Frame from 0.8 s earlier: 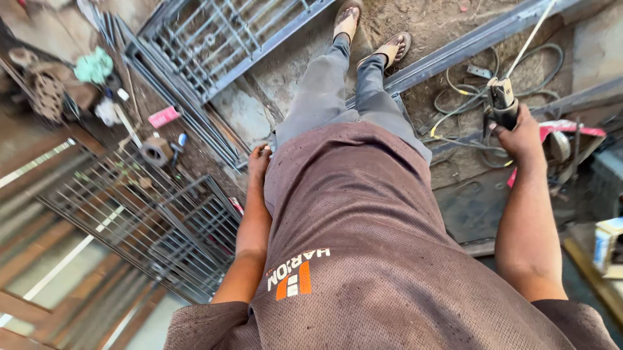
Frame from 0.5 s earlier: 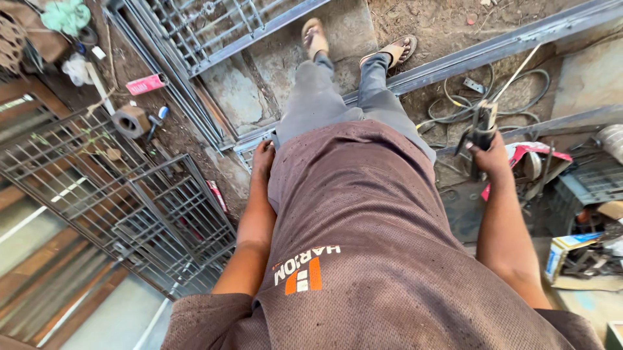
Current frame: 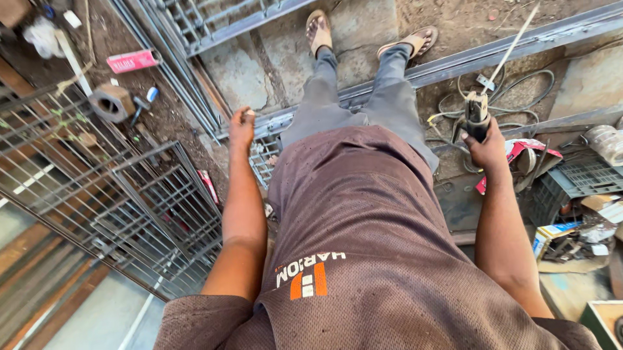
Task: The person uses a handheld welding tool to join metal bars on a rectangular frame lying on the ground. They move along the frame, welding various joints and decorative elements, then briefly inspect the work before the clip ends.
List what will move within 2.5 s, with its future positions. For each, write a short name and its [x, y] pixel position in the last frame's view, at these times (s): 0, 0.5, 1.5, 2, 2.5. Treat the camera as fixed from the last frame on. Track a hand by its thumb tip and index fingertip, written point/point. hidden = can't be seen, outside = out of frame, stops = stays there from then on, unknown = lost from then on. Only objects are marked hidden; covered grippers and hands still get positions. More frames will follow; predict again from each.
welding electrode holder with rod: [476, 117] [502, 41] outside outside outside
left hand: [253, 110]/[249, 102] [277, 105]/[272, 99] [301, 49]/[303, 48] outside outside
right hand: [461, 132]/[478, 115] [484, 71]/[503, 41] outside outside outside

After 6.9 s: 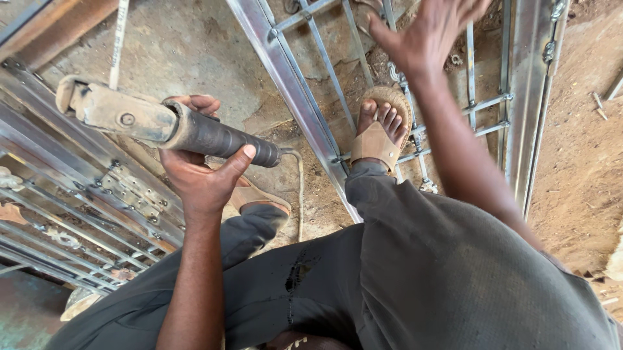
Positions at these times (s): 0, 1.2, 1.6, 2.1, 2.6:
welding electrode holder with rod: [175, 126] [185, 124] [188, 122] [199, 128] [205, 122]
left hand: [251, 148]/[190, 106] [257, 148]/[199, 107] [259, 147]/[200, 104] [261, 154]/[208, 109] [262, 151]/[214, 108]
right hand: [378, 13]/outside [360, 11]/outside [360, 17]/outside stops

